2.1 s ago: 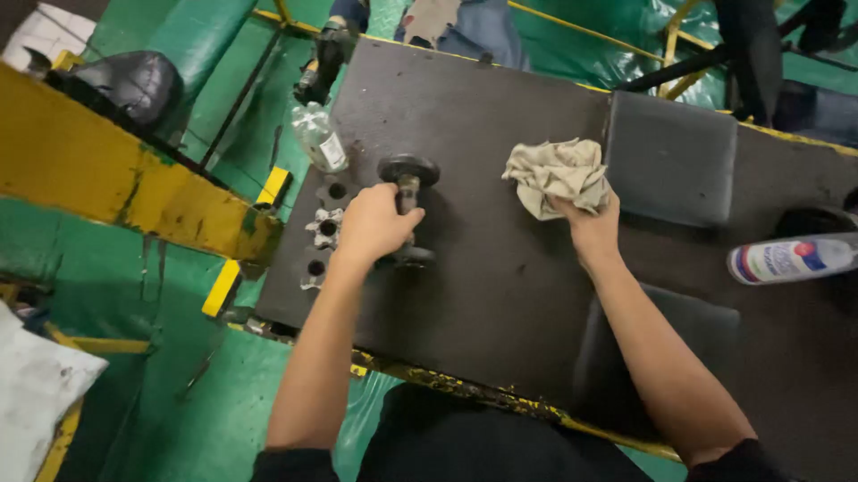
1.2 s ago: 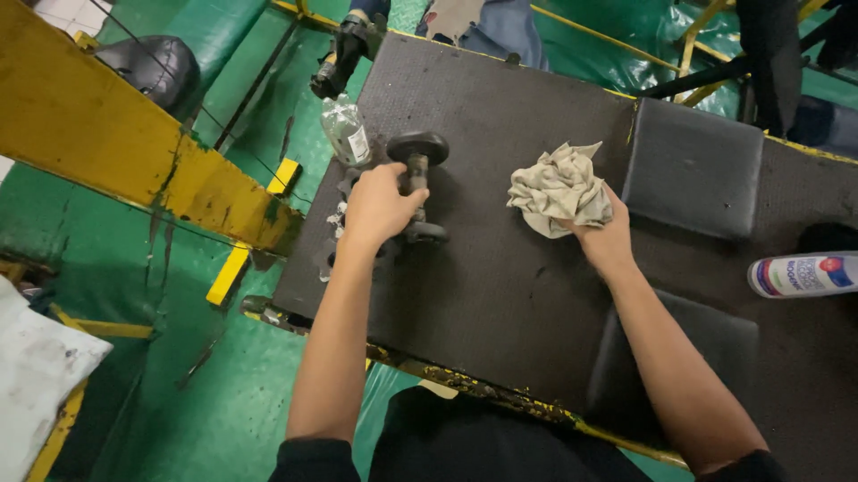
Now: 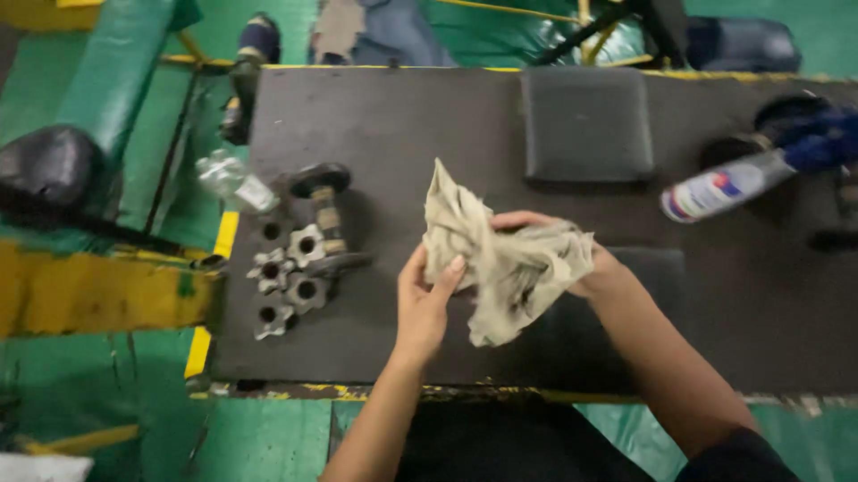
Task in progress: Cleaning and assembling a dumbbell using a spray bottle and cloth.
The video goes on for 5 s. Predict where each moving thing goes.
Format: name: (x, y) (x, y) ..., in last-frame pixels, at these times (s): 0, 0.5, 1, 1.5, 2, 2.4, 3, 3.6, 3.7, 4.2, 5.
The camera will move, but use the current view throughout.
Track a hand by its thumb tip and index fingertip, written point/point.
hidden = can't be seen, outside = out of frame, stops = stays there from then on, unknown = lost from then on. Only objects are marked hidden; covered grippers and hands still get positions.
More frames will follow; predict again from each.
beige cleaning cloth: (503, 261) (627, 306) (804, 405) outside outside (850, 309) (815, 308) (770, 298) (761, 295) (739, 302) (756, 317)
left hand: (459, 262)/(454, 238) (643, 331)/(637, 308) (803, 430)/(831, 411) outside outside (831, 406)/(816, 358) (851, 377)/(842, 370) (675, 320)/(662, 308) (712, 321)/(699, 301) (673, 295)/(660, 289) (718, 331)/(710, 316)
right hand: (569, 264)/(497, 223) (646, 359)/(651, 295) (848, 437)/(809, 410) outside outside outside (840, 301)/outside (837, 301)/(832, 285) (840, 324)/(838, 314) (826, 337)/(834, 340) (805, 285)/(805, 274)

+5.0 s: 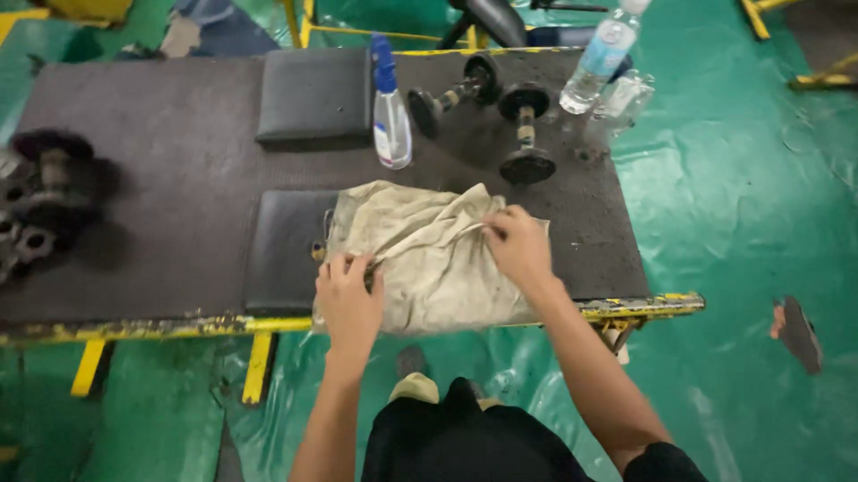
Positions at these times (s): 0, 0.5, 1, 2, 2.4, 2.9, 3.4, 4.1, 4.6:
beige cleaning cloth: (429, 260) (439, 258) (430, 252) (460, 302) (458, 264) (454, 253) (447, 258) (534, 265) (467, 263)
left hand: (380, 271)/(370, 257) (360, 259)/(353, 262) (364, 266)/(331, 233) (375, 343)/(348, 311) (319, 260)/(331, 249) (378, 225)/(371, 220) (352, 261)/(346, 251) (474, 278)/(448, 242) (415, 264)/(397, 237)
right hand: (485, 231)/(485, 221) (450, 165)/(446, 152) (541, 313)/(536, 334) (549, 388)/(587, 343) (566, 271)/(581, 244) (542, 254)/(561, 246) (548, 256)/(560, 243) (612, 266)/(632, 246) (447, 324)/(445, 286)

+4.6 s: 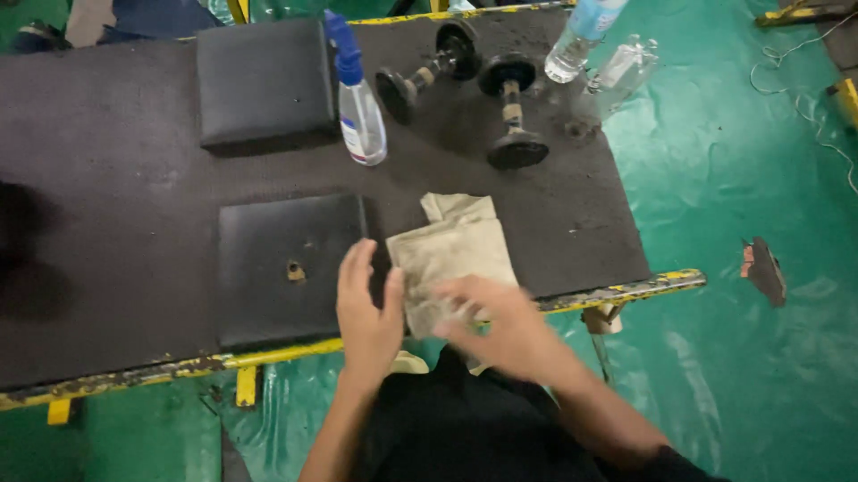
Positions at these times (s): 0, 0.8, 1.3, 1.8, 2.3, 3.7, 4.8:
beige cleaning cloth: (453, 265) (447, 280) (480, 269) (512, 241) (573, 253) (562, 221) (446, 193)
black dumbbell with taped handle: (512, 112) (512, 112) (512, 112) (512, 112) (499, 124) (426, 177) (426, 177)
spray bottle with blue nozzle: (357, 103) (357, 103) (357, 103) (357, 103) (357, 103) (350, 130) (326, 136)
left hand: (395, 271)/(370, 242) (452, 254)/(459, 247) (483, 241)/(488, 230) (509, 141)/(478, 122) (515, 118)/(506, 122) (363, 93)/(367, 37) (319, 83)/(307, 39)
right hand: (438, 336)/(431, 295) (464, 272)/(485, 244) (502, 248)/(508, 221) (477, 267)/(489, 202) (576, 252)/(556, 243) (579, 230)/(559, 193) (443, 178)/(447, 149)

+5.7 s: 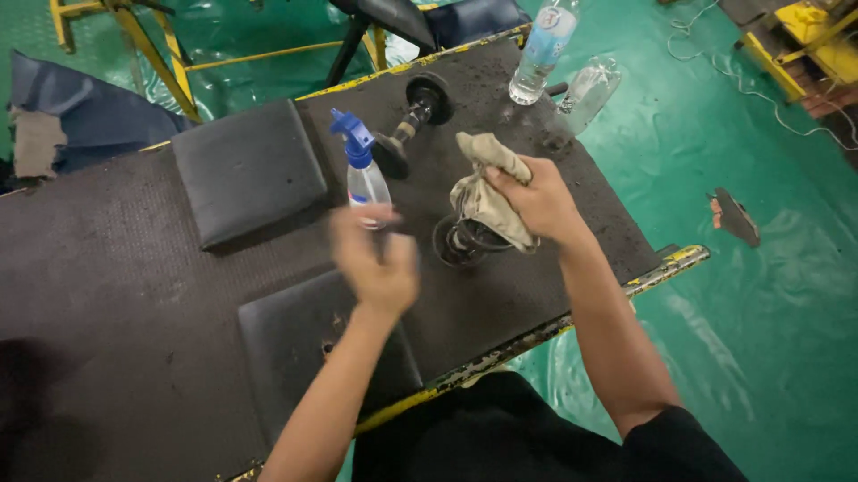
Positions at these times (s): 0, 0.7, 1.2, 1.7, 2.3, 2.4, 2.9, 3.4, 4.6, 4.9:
beige cleaning cloth: (491, 197) (437, 232) (468, 213) (496, 234) (469, 263) (506, 282) (457, 234) (499, 231) (468, 198) (460, 232)
black dumbbell with taped handle: (469, 236) hidden hidden (461, 207) (473, 197) (468, 215) (463, 220) (459, 225) (464, 243) (458, 236)
left hand: (397, 233)/(377, 203) (467, 232)/(476, 203) (474, 223)/(485, 208) (493, 224)/(486, 194) (512, 213)/(502, 182) (494, 240)/(484, 209) (484, 239)/(475, 203) (481, 235)/(476, 213) (486, 246)/(464, 217) (441, 204)/(482, 195)
right hand: (487, 175)/(485, 173) (439, 231)/(423, 191) (459, 196)/(445, 176) (505, 235)/(469, 190) (475, 293)/(450, 251) (518, 265)/(512, 224) (418, 237)/(431, 207) (488, 227)/(482, 203) (460, 211)/(460, 179) (457, 256)/(460, 179)

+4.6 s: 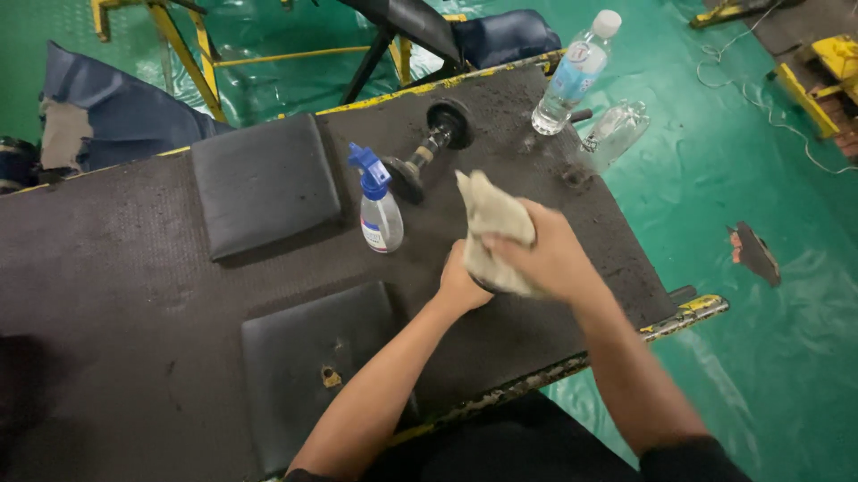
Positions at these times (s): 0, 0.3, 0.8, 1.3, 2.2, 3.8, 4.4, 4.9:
beige cleaning cloth: (496, 234) (487, 272) (482, 275) (454, 252) (450, 255) (543, 254) (472, 263) (527, 246)
black dumbbell with taped handle: (485, 274) (481, 268) (472, 256) hidden hidden (492, 260) (506, 276) (494, 261)
left hand: (505, 275)/(485, 243) (464, 230)/(506, 224) (484, 253)/(496, 233) (510, 274)/(499, 231) (503, 275)/(501, 234) (515, 276)/(510, 249) (510, 275)/(509, 237) (508, 271)/(506, 249)
right hand: (488, 248)/(489, 213) (482, 296)/(492, 219) (475, 311)/(453, 271) (435, 251)/(457, 234) (426, 271)/(426, 223) (517, 269)/(529, 239) (459, 275)/(453, 239) (530, 238)/(493, 228)

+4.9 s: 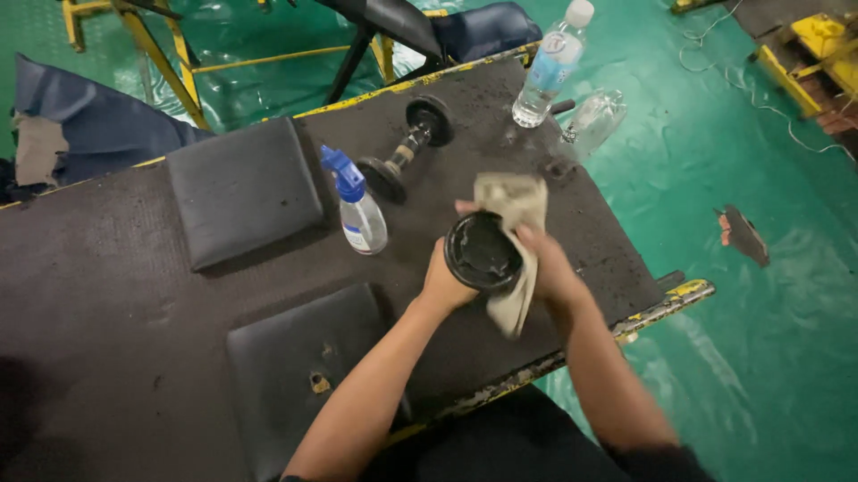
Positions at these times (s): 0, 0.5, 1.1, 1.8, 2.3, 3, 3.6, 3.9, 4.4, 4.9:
beige cleaning cloth: (516, 238) (522, 262) (578, 251) (554, 262) (556, 255) (608, 286) (528, 292) (462, 271) (513, 227) (453, 269)
black dumbbell with taped handle: (481, 254) (465, 281) (497, 271) (501, 283) (501, 283) (515, 283) (515, 283) (511, 279) (473, 270) (498, 262)
spray bottle with blue nozzle: (357, 206) (357, 206) (357, 206) (357, 206) (357, 206) (440, 324) (442, 364) (363, 249) (348, 199) (350, 212)
left hand: (498, 264)/(495, 242) (492, 284)/(481, 276) (512, 284)/(509, 255) (439, 313)/(421, 328) (445, 312)/(435, 295) (478, 287)/(482, 251) (501, 324)/(492, 322) (379, 233)/(338, 185) (375, 203)/(313, 163) (463, 270)/(446, 238)
right hand: (519, 230)/(481, 222) (537, 249)/(524, 239) (565, 264)/(592, 208) (543, 253)/(547, 231) (542, 252)/(547, 227) (695, 282)/(636, 227) (597, 260)/(523, 236) (451, 297)/(459, 254) (517, 241)/(508, 245) (465, 284)/(461, 257)

